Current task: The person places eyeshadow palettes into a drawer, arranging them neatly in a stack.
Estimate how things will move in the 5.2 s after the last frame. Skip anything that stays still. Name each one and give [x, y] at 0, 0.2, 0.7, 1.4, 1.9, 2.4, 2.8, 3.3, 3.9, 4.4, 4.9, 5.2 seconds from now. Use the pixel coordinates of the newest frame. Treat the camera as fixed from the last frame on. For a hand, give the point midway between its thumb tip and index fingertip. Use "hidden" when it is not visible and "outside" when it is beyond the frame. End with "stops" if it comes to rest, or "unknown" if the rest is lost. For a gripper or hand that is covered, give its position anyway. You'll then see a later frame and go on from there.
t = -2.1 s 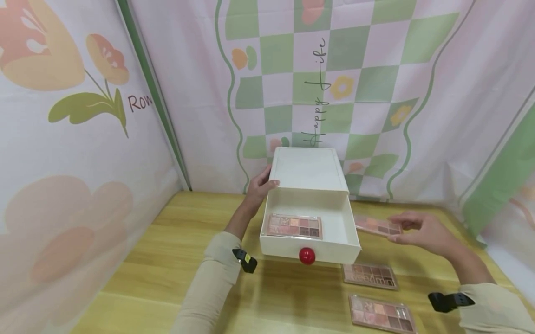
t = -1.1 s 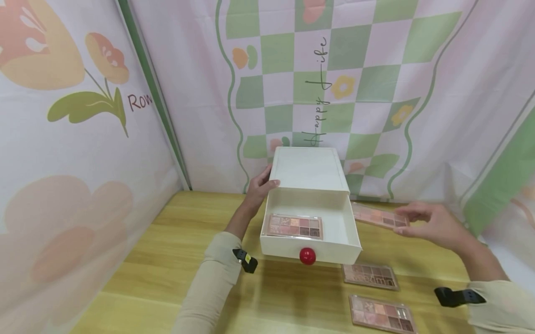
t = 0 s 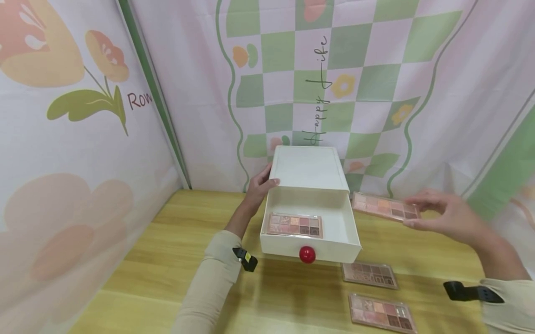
pink eyeshadow palette: [385, 208] [386, 207] [377, 205] [351, 205] [331, 207] [318, 209] [306, 213] [298, 217] stops
right hand: [417, 213] [419, 212] [409, 210] [380, 210] [360, 213] [345, 215] [332, 218] [323, 221] [320, 221] [325, 215] [339, 214] [353, 213]

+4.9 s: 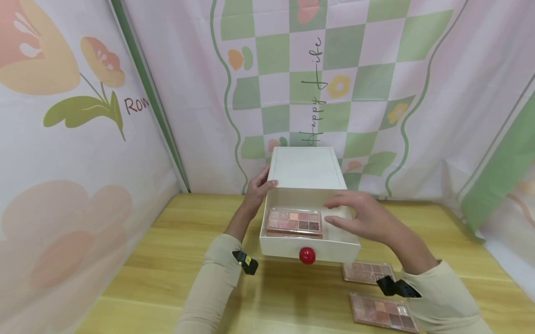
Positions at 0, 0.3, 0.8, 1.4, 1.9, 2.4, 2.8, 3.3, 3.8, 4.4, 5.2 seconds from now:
beige eyeshadow palette with lettering: [369, 273] [369, 273] [369, 273] [369, 273] [369, 273] [369, 273] [369, 273] [369, 273] [368, 273] [369, 273] [379, 258]
right hand: [337, 214] [350, 212] [361, 217] [377, 232] [392, 246] [404, 256] [405, 266] [397, 270] [393, 275] [394, 276] [405, 260]

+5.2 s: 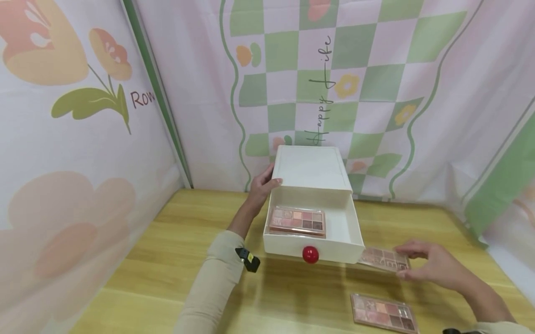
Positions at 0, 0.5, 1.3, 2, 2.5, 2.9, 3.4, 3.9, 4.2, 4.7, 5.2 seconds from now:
beige eyeshadow palette with lettering: [384, 260] [390, 252] [394, 235] [393, 223] [364, 215] [333, 212] [307, 215] [301, 217] stops
right hand: [408, 263] [415, 255] [425, 240] [426, 229] [393, 221] [362, 219] [333, 220] [328, 220] [329, 216] [339, 214] [367, 221]

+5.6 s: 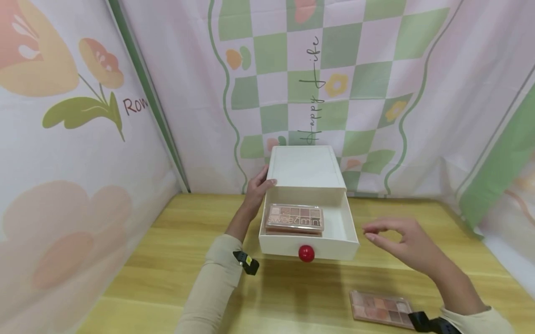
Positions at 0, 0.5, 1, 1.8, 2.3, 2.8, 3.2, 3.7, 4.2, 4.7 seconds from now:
pink and brown eyeshadow palette: [384, 310] [384, 310] [384, 310] [384, 310] [383, 309] [383, 309] [383, 306] [381, 293] [386, 274] [392, 251]
right hand: [376, 235] [388, 259] [404, 286] [407, 306] [404, 309] [405, 309] [405, 306] [406, 295] [414, 277] [421, 253]

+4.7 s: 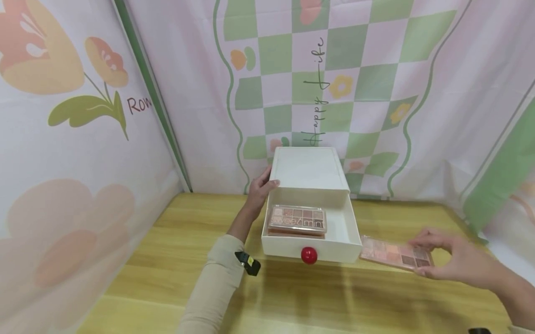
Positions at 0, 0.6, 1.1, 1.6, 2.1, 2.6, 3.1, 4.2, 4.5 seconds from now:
pink and brown eyeshadow palette: [396, 254] [399, 227] [382, 215] [353, 208] [322, 207] [303, 211] [298, 213] stops
right hand: [424, 257] [427, 231] [410, 219] [379, 212] [347, 210] [328, 215] [322, 215] [356, 228] [351, 241]

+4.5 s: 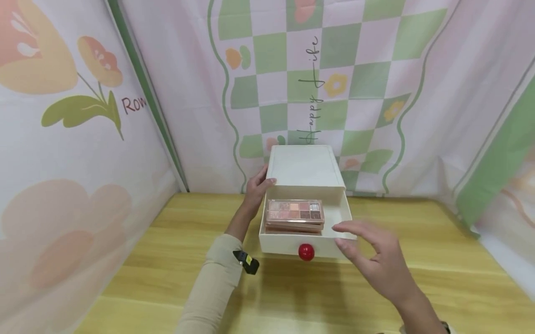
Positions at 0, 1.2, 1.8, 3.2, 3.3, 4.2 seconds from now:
white drawer with red knob: [308, 225] [307, 225] [307, 222] [306, 204] [305, 201] [305, 197]
right hand: [348, 237] [310, 258] [311, 248] [310, 211] [310, 207] [322, 215]

